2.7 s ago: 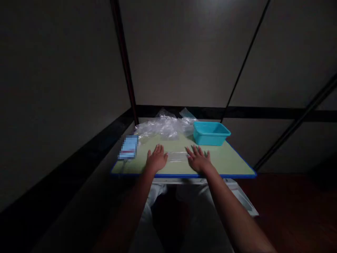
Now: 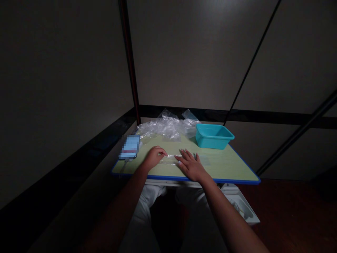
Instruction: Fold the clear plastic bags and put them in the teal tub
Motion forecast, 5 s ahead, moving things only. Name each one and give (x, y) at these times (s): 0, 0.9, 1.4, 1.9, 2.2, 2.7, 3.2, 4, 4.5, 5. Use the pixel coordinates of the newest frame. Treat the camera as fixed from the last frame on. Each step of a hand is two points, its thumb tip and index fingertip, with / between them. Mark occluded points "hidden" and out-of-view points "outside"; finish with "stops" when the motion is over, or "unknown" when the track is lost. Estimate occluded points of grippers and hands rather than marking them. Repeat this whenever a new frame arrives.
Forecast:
left hand: (164, 154)/(167, 156) (164, 156)/(167, 156) (164, 156)/(167, 157) (174, 160)/(176, 149) (183, 164)/(179, 152) (181, 165)/(174, 153) (175, 163)/(169, 155) (174, 164)/(171, 155) stops

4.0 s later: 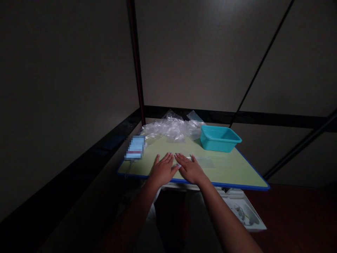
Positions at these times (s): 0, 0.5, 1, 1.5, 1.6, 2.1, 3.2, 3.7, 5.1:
left hand: (179, 166)/(176, 157) (177, 166)/(173, 156) (177, 167)/(174, 157) (175, 167)/(175, 158) (174, 168)/(175, 159) (178, 159)/(180, 155) (179, 171)/(186, 167) stops
right hand: (180, 166)/(175, 156) (180, 164)/(178, 153) (184, 163)/(182, 154) (206, 155)/(210, 156) (205, 155)/(209, 156) (204, 157)/(209, 157) (204, 155)/(207, 158) (203, 157)/(206, 161) (183, 142)/(183, 146)

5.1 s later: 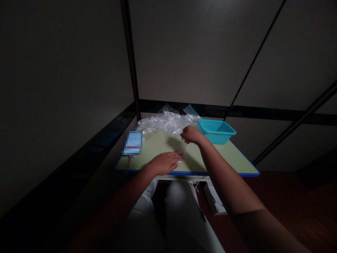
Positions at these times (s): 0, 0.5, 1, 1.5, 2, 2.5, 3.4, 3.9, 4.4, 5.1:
clear plastic bag: (182, 150) (173, 151) (171, 151) (171, 150) (171, 150) (172, 153) (171, 154) (170, 156) (172, 157) (174, 156)
left hand: (179, 165)/(184, 159) (179, 165)/(184, 160) (179, 164)/(183, 159) (178, 164)/(182, 159) (178, 164)/(182, 159) (177, 164)/(182, 160) (165, 147)/(166, 150) (162, 153)/(163, 149) (171, 162)/(172, 155) (171, 158)/(173, 156)
right hand: (181, 136)/(182, 139) (163, 142)/(168, 148) (185, 162)/(184, 148) (184, 158)/(183, 148) (186, 157)/(185, 158) (186, 159)/(184, 149) (185, 162)/(178, 148) (185, 163)/(176, 150) unknown

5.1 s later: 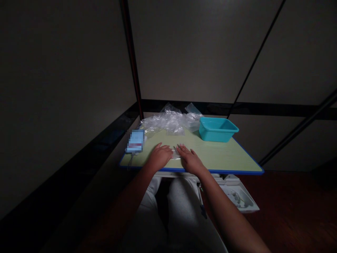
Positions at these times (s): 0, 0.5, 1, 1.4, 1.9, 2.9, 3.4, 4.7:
left hand: (172, 156)/(174, 154) (169, 155)/(173, 154) (171, 159)/(175, 151) (175, 162)/(177, 154) (165, 156)/(168, 156) (165, 153)/(167, 153) (166, 153)/(168, 155) (183, 158)/(177, 149)
right hand: (185, 160)/(177, 147) (185, 160)/(176, 149) (184, 160)/(175, 150) (184, 161)/(175, 151) (185, 161)/(175, 150) (179, 161)/(170, 150) (177, 160)/(176, 150) (181, 159)/(179, 149)

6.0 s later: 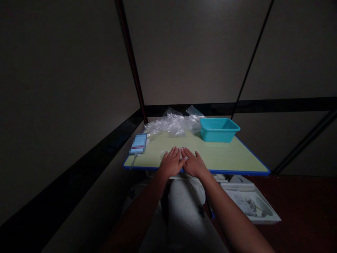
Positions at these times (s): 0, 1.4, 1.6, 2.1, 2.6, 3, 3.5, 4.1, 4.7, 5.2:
clear plastic bag: (176, 155) (180, 155) (181, 155) (180, 155) (180, 151) (180, 149) (184, 153) (186, 154) (182, 157) (181, 156)
left hand: (185, 159)/(181, 150) (182, 161)/(182, 152) (182, 162)/(182, 153) (180, 161)/(180, 151) (176, 156)/(181, 152) (176, 150)/(177, 155) (173, 150)/(174, 147) (185, 160)/(184, 154) (178, 151)/(183, 151) (179, 151)/(183, 153)
right hand: (182, 160)/(181, 150) (192, 165)/(188, 161) (190, 166)/(187, 161) (188, 161)/(183, 158) (185, 153)/(183, 147) (184, 144)/(186, 146) (190, 148)/(195, 151) (191, 149)/(191, 148) (188, 160)/(185, 157) (187, 158)/(187, 159)

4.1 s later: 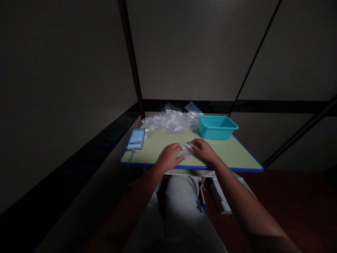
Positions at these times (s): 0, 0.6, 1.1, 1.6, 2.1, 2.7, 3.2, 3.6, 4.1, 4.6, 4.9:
left hand: (185, 157)/(184, 150) (179, 148)/(182, 148) (179, 148)/(182, 150) (179, 149)/(182, 149) (181, 153)/(184, 149) (176, 151)/(183, 150) (176, 151)/(184, 145) (181, 155)/(184, 147) (183, 157)/(186, 148) (182, 159)/(185, 153) (182, 160)/(186, 155)
right hand: (191, 146)/(191, 145) (187, 157)/(185, 154) (187, 155)/(186, 156) (187, 150)/(188, 151) (186, 151)/(186, 151) (189, 162)/(184, 153) (189, 165)/(184, 156) (191, 158)/(185, 148) (184, 160)/(182, 149) (195, 146)/(197, 148) (192, 145)/(196, 148)

